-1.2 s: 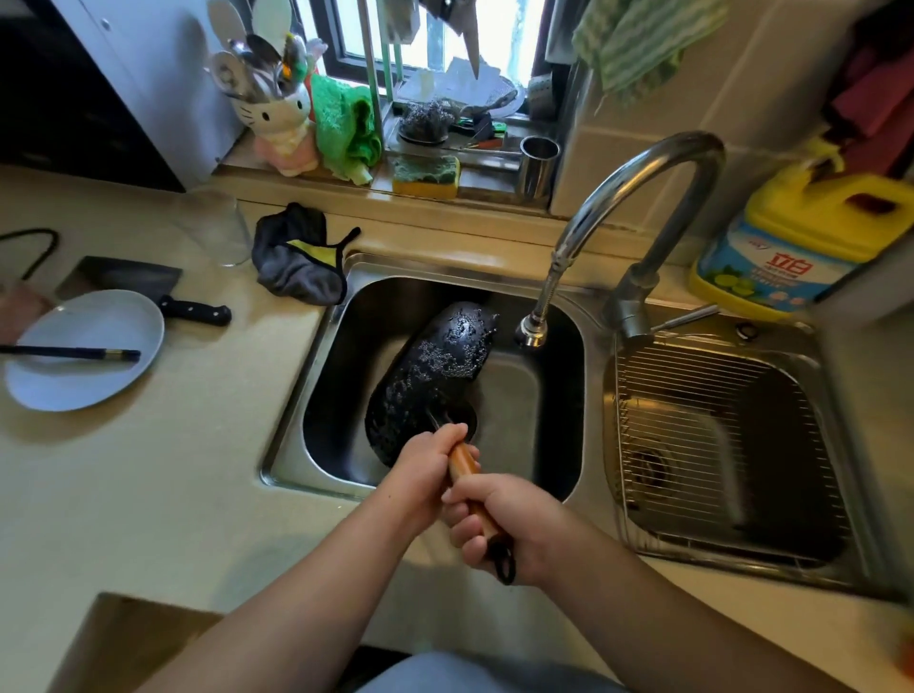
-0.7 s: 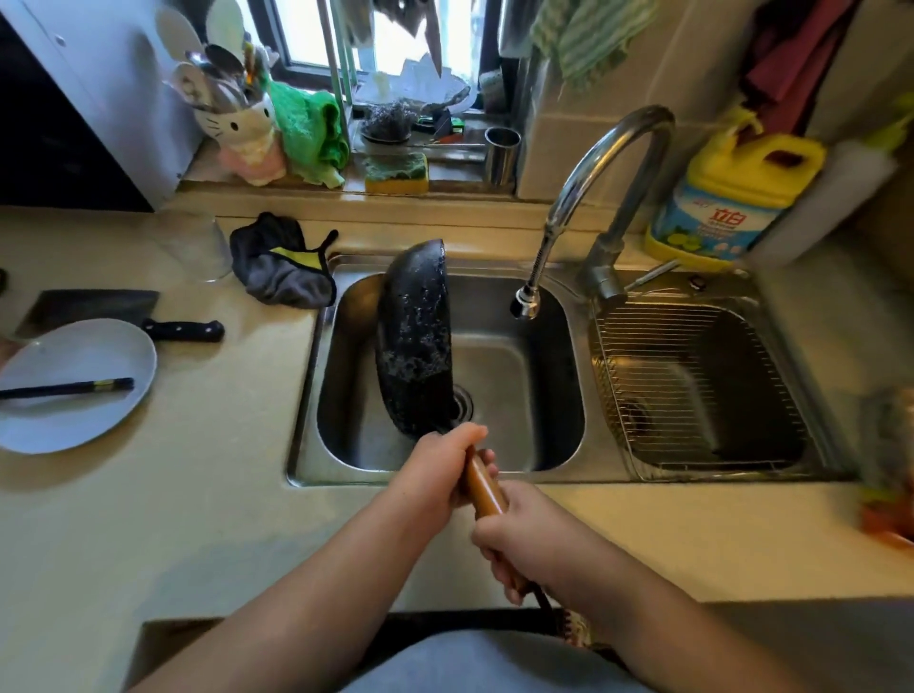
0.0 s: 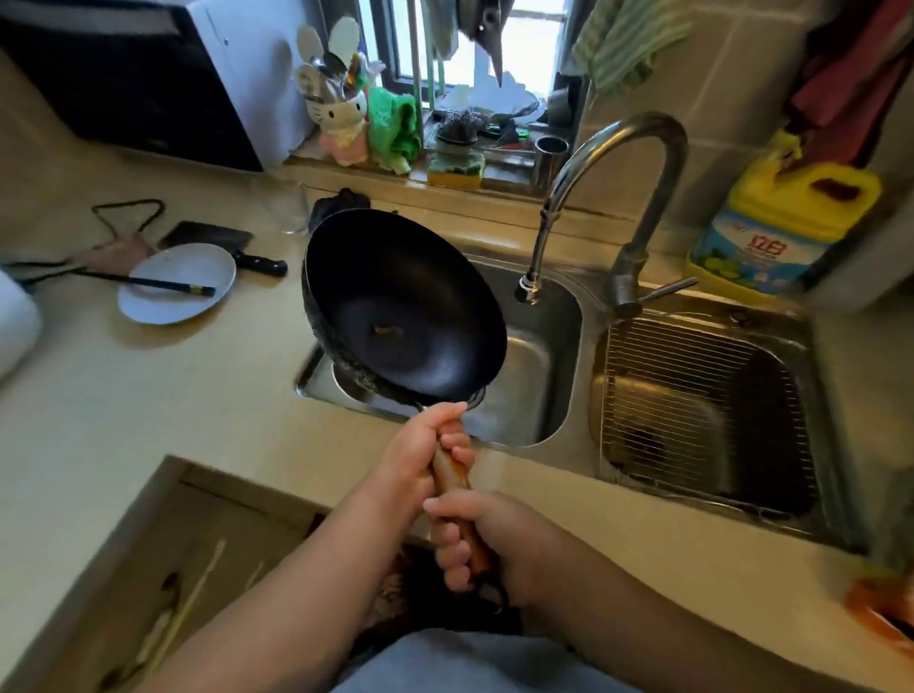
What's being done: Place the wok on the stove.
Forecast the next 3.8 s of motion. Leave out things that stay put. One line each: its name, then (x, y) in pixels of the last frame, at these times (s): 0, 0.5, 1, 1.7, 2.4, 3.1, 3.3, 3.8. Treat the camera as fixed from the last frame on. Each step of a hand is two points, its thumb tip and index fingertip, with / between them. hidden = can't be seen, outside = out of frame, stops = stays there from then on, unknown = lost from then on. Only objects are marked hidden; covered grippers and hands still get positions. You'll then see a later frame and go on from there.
black wok with wooden handle: (403, 309) (237, 448) outside hidden hidden hidden hidden hidden
left hand: (466, 409)/(442, 420) (391, 514)/(403, 545) outside unknown
right hand: (420, 513)/(439, 525) (434, 690)/outside outside unknown

